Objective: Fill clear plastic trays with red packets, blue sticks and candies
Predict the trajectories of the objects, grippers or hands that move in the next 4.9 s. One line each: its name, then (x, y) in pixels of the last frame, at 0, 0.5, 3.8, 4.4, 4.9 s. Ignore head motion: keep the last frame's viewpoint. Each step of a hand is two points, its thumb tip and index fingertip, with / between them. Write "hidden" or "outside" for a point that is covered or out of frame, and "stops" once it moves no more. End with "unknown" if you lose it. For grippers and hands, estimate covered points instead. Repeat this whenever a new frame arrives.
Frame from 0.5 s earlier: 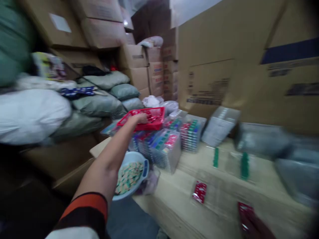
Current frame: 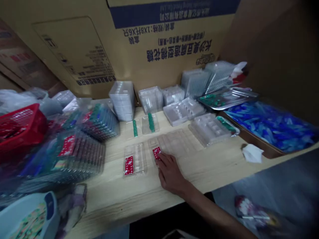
red packet: (157, 153) (151, 155) stops
red packet: hidden (120, 139) (178, 154) stops
blue and teal stick: hidden hidden (219, 110) (136, 170) (139, 152)
blue and teal stick: hidden hidden (218, 115) (142, 166) hidden
blue and teal stick: hidden hidden (218, 108) (142, 162) (178, 136)
right hand: (160, 172)/(154, 162) (190, 157)/(187, 147) (233, 111)/(228, 108) (151, 167)/(146, 160) (186, 139)/(184, 134)

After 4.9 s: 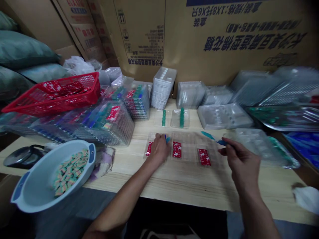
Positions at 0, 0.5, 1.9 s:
blue and teal stick: (166, 139) (162, 146) (162, 146)
blue and teal stick: (214, 139) hidden (221, 150)
left hand: (168, 143)/(167, 140) (188, 147)/(186, 130) (200, 157)/(204, 154)

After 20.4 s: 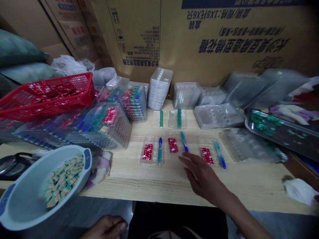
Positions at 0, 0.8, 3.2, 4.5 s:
red packet: (172, 145) (174, 158) (171, 157) hidden
blue and teal stick: (184, 141) (185, 146) (184, 154) (184, 154)
clear plastic tray: (177, 143) (179, 153) stops
handful of small candies: hidden hidden (75, 177) (162, 152)
left hand: (131, 217)/(129, 223) (161, 161)/(161, 146) (78, 185)/(73, 166) (161, 152)/(166, 146)
right hand: (185, 169)/(176, 159) (181, 164)/(173, 149) unknown

